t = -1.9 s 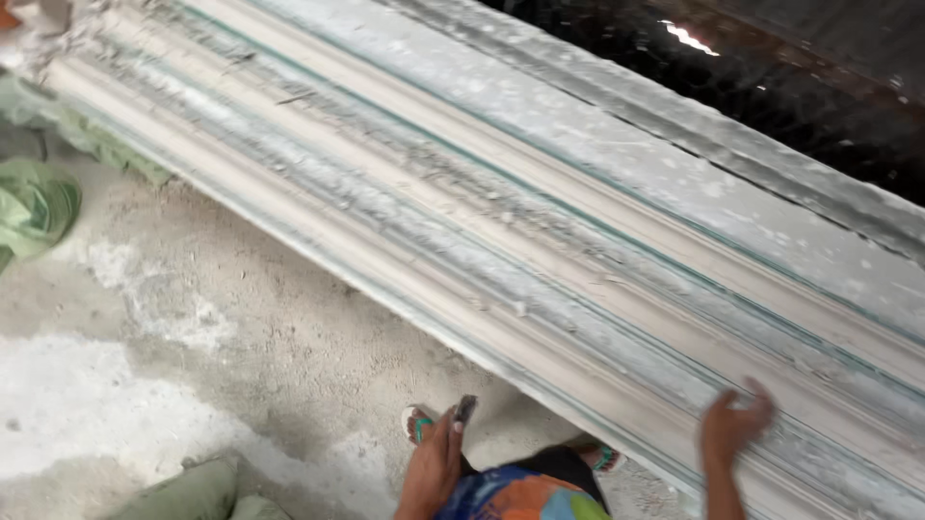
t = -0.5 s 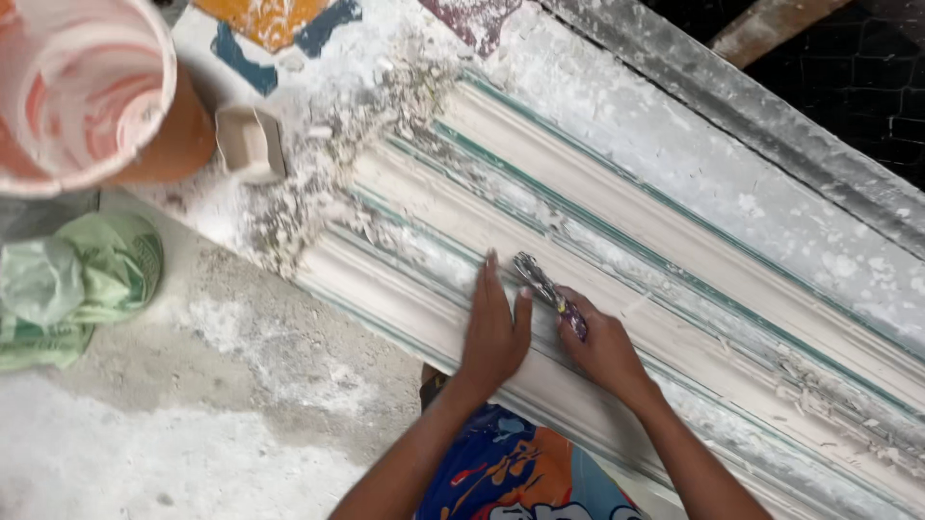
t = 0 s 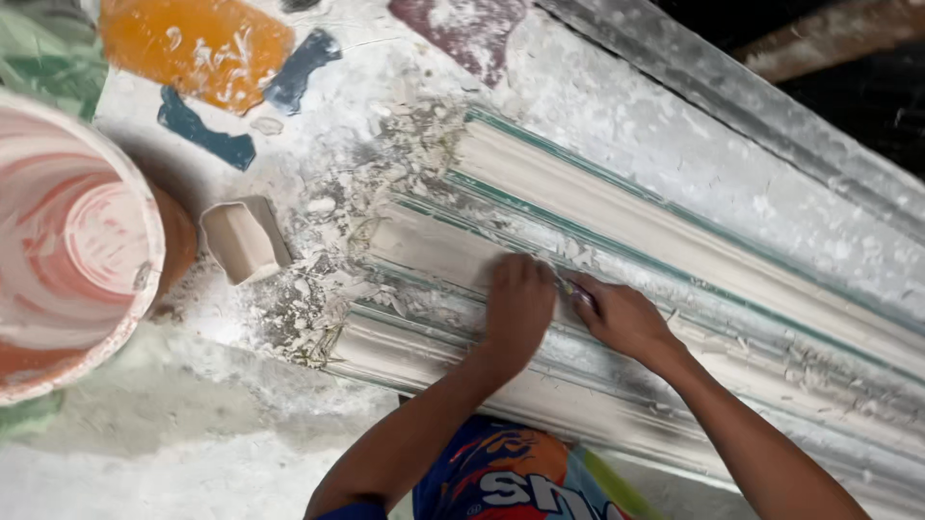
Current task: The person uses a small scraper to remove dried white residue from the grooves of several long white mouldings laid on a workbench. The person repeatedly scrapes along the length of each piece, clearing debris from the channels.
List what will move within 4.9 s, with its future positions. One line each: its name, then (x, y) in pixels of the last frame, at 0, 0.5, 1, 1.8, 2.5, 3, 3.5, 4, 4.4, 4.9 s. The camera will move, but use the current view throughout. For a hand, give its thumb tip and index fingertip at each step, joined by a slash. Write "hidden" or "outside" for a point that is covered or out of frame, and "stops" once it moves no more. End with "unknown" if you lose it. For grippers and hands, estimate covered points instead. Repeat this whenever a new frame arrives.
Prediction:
small scraper with purple handle: (565, 286) (477, 236) (417, 199) (529, 237) (595, 289) (571, 265) (728, 329) (684, 334) (791, 368) (859, 401)
left hand: (543, 281)/(538, 271) (449, 240)/(453, 220) (387, 226)/(390, 215) (554, 244)/(546, 246) (609, 301)/(608, 303) (601, 281)/(564, 271) (746, 345)/(744, 341) (683, 333)/(697, 329) (811, 384)/(803, 385) (878, 409)/(868, 407)
right hand: (579, 300)/(567, 278) (478, 244)/(477, 243) (421, 226)/(421, 209) (687, 394)/(706, 384) (722, 391)/(760, 388) (811, 442)/(837, 435) (781, 429)/(815, 427) (790, 426)/(822, 420) (849, 454)/(878, 438) outside

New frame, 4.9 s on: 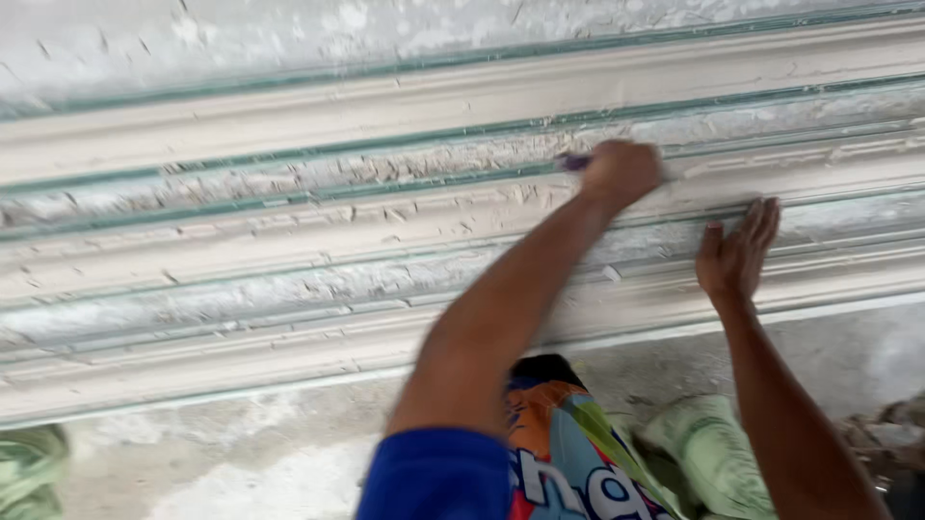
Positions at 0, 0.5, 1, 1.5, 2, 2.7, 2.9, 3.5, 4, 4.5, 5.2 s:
small scraper with purple handle: (619, 168) (431, 157) (662, 145) (807, 151) (592, 188) (798, 152) (863, 142) (885, 144) outside outside (905, 166)
left hand: (639, 165)/(637, 168) (445, 183)/(421, 170) (694, 153)/(691, 143) (848, 155)/(836, 151) (601, 190)/(612, 176) (797, 156)/(815, 141) (873, 148)/(881, 136) (891, 150)/(897, 136) outside outside (919, 173)/(893, 164)
right hand: (715, 222)/(761, 199) (710, 218)/(768, 193) (842, 204)/(891, 168) (911, 200)/outside (911, 194)/outside outside outside outside outside outside outside

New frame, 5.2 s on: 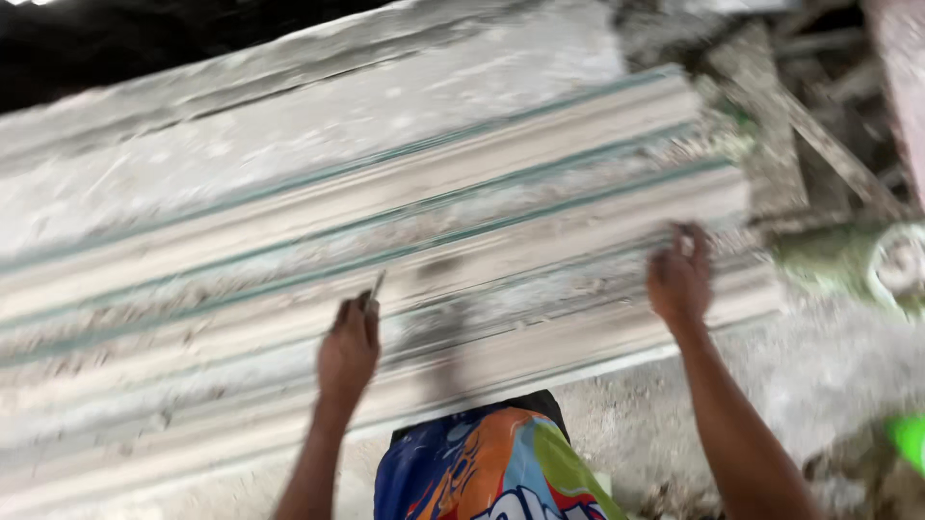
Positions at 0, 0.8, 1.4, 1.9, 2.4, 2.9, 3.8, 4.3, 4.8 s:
small scraper with purple handle: (369, 303) outside outside outside outside outside outside outside outside
left hand: (375, 310)/(367, 301) outside outside outside outside outside outside outside outside
right hand: (656, 258)/(672, 230) outside/(89, 502) outside outside outside outside outside outside outside

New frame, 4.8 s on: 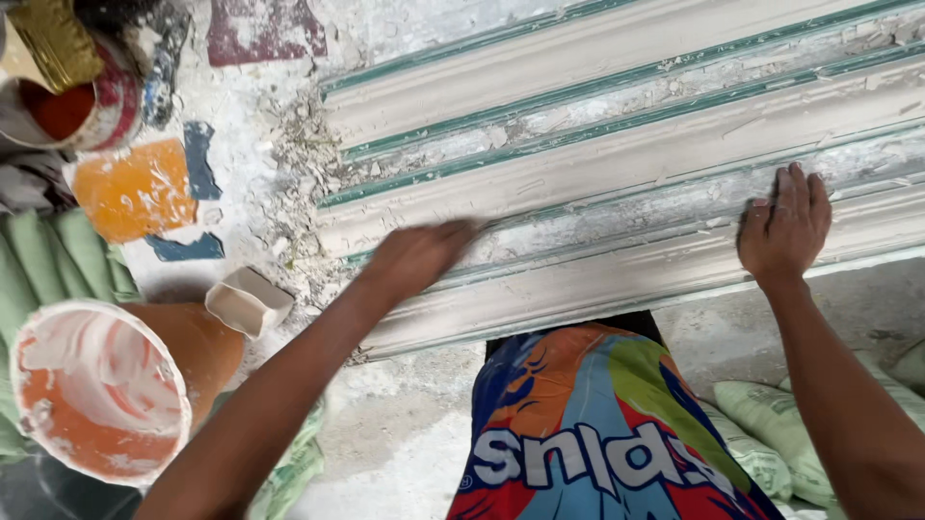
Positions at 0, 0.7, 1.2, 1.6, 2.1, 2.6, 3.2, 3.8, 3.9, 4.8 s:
small scraper with purple handle: (441, 246) (481, 251) (506, 210) (731, 163) (861, 159) (905, 147) (777, 153) (912, 151) outside outside
left hand: (463, 250)/(484, 223) (428, 278)/(492, 249) (497, 227)/(497, 206) (729, 176)/(727, 158) (846, 167)/(889, 148) (904, 167)/(924, 159) (782, 172)/(766, 151) (875, 160)/outside outside outside
right hand: (763, 200)/(784, 170) (769, 196)/(789, 168) (774, 200)/(779, 193) (863, 217)/(850, 211) outside outside outside outside outside outside

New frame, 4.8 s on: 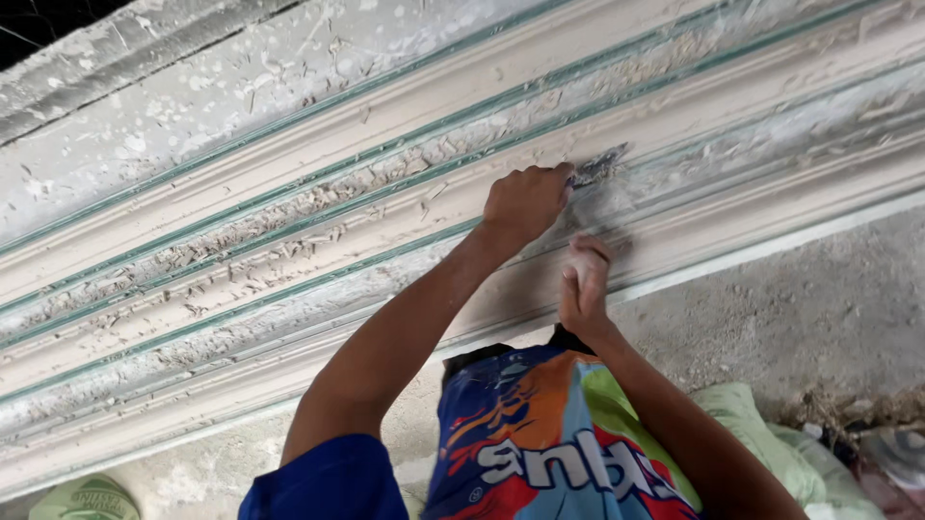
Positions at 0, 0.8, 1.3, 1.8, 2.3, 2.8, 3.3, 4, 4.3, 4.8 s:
small scraper with purple handle: (572, 179) (618, 189) (671, 149) (688, 128) (685, 143) (669, 140) (668, 144) (677, 146) stops
left hand: (553, 196)/(561, 172) (591, 201)/(617, 179) (664, 163)/(664, 142) (686, 137)/(682, 121) (674, 155)/(686, 134) (659, 160)/(673, 142) (656, 162)/(668, 153) (661, 161)/(676, 153) (668, 165)/(681, 156) (671, 162)/(682, 154)
right hand: (579, 259)/(578, 242) (828, 143)/(829, 134) (825, 148)/(828, 133) (837, 147)/(836, 129) outside outside outside outside outside outside

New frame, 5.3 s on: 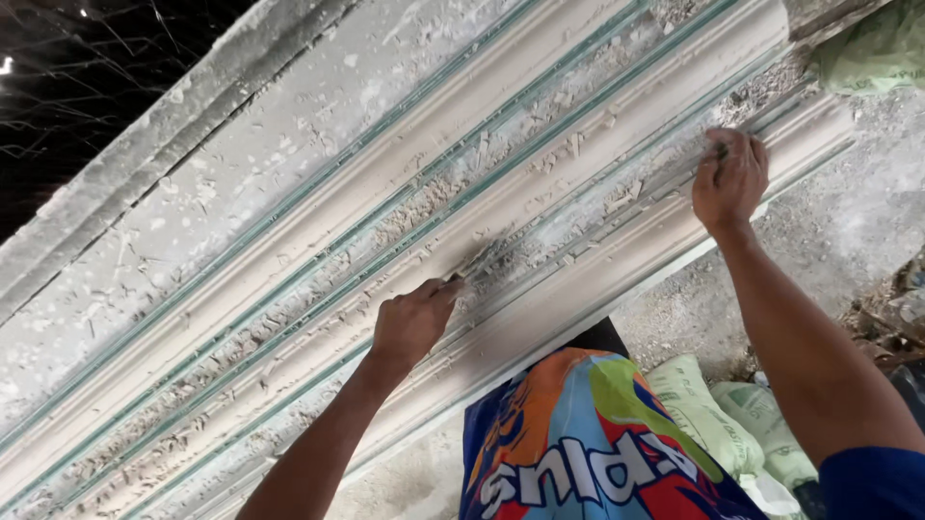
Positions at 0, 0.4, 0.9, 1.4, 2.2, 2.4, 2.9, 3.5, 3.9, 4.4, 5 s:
small scraper with purple handle: (454, 279) (459, 276) (465, 270) (544, 214) (601, 163) (657, 124) (621, 174) (451, 439) outside outside outside
left hand: (447, 297)/(457, 283) (461, 296)/(471, 282) (460, 291)/(468, 277) (540, 228)/(569, 198) (604, 182)/(608, 161) (656, 137)/(665, 115) (609, 191)/(634, 161) (478, 456)/(449, 448) outside outside outside
right hand: (715, 156)/(709, 133) (709, 156)/(708, 137) (704, 146)/(711, 135) (707, 154)/(709, 152) (676, 165)/(681, 158) (677, 164)/(682, 159) (680, 164)/(679, 160) (688, 134)/(676, 119) (418, 368)/(406, 360) outside outside

